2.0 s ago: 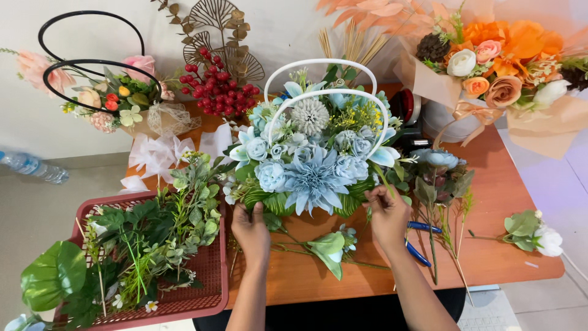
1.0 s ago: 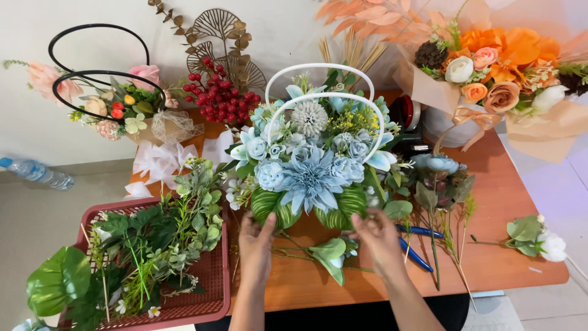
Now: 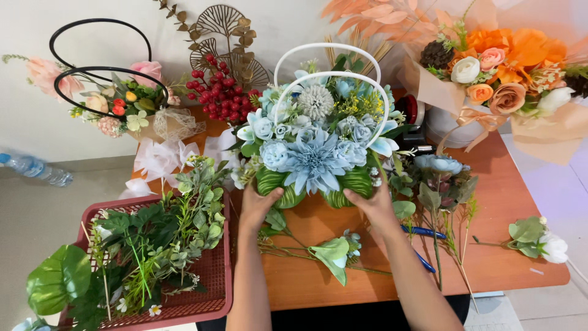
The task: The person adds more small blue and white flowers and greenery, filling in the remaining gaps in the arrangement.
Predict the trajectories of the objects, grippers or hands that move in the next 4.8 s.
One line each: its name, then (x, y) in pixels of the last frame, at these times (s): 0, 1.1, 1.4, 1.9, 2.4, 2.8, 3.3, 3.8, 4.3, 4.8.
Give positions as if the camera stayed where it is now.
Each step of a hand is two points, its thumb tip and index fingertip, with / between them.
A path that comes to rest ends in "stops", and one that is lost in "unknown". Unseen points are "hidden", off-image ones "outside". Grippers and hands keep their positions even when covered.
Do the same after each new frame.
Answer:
left hand: (279, 196)/(264, 183) (285, 176)/(270, 178) (284, 177)/(270, 177) (282, 178)/(270, 177) (290, 198)/(258, 189) (291, 210)/(266, 200) (305, 197)/(298, 187) (330, 215)/(327, 200) (344, 193)/(366, 169) (352, 203)/(367, 174)
right hand: (343, 195)/(379, 169) (349, 178)/(358, 152) (348, 174)/(357, 152) (349, 172)/(358, 148) (360, 192)/(388, 158) (367, 200)/(387, 197) (337, 199)/(342, 187) (379, 186)/(390, 182) (376, 168)/(386, 159) (373, 171)/(384, 158)

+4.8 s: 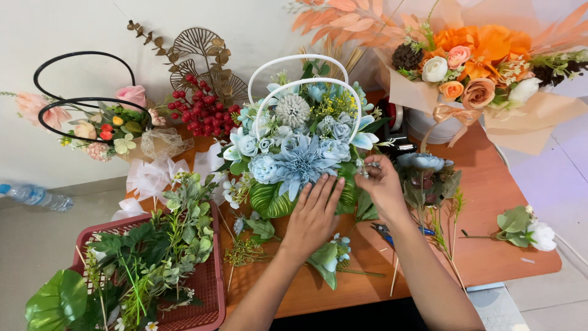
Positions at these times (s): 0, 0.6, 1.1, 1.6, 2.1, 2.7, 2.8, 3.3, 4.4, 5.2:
left hand: (334, 208)/(344, 179) (331, 194)/(348, 168) (330, 197)/(346, 176) (333, 202)/(346, 179) (328, 221)/(326, 217) (266, 197)/(261, 201) (266, 196)/(260, 200) (274, 211)/(251, 207) (315, 231)/(310, 212) (284, 233)/(279, 215)
right hand: (355, 176)/(365, 162) (360, 174)/(365, 156) (366, 158)/(365, 153) (369, 173)/(375, 164) (349, 187)/(364, 179) (347, 179)/(356, 181) (347, 178)/(355, 181) (350, 193)/(358, 191) (352, 193)/(365, 188) (350, 204)/(363, 188)

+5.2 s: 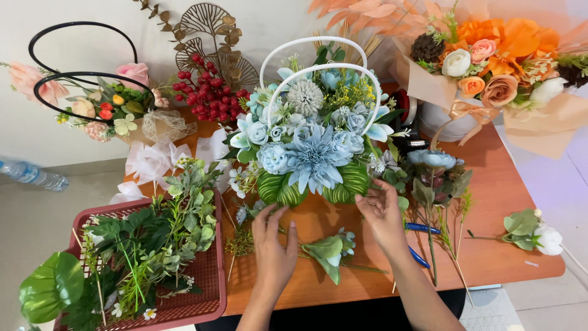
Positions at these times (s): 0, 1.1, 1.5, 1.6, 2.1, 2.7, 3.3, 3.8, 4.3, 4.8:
left hand: (291, 225)/(287, 207) (342, 193)/(353, 176) (340, 195)/(353, 176) (344, 200)/(355, 181) (269, 205)/(251, 203) (259, 209)/(246, 205) (300, 103)/(252, 71) (274, 81)/(280, 77) (275, 95)/(284, 113) (276, 89)/(284, 90)
right hand: (360, 199)/(373, 183) (368, 178)/(365, 174) (366, 181)/(378, 169) (370, 183)/(385, 168) (356, 194)/(375, 185) (358, 198)/(377, 182) (366, 103)/(401, 59) (350, 81)/(362, 41) (346, 88)/(360, 73) (347, 83)/(356, 88)

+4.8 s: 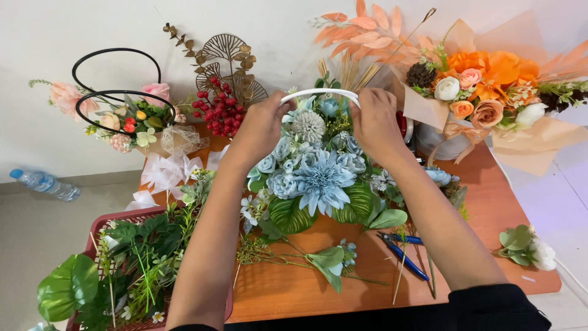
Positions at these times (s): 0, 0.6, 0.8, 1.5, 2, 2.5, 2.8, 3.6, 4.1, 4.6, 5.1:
left hand: (287, 108)/(294, 108) (279, 99)/(283, 109) (264, 92)/(270, 108) (304, 107)/(292, 94) (288, 109)/(292, 77) (296, 114)/(273, 71) (282, 130)/(244, 88) (291, 168)/(294, 157) (302, 173)/(309, 164) (284, 170)/(277, 145) (264, 135)/(265, 119)
right hand: (350, 104)/(358, 108) (337, 109)/(342, 106) (334, 113)/(336, 113) (344, 114)/(352, 98) (352, 112)/(357, 81) (344, 115)/(365, 81) (361, 134)/(387, 91) (313, 206)/(301, 186) (319, 206)/(316, 176) (352, 181)/(352, 155) (375, 120)/(372, 107)

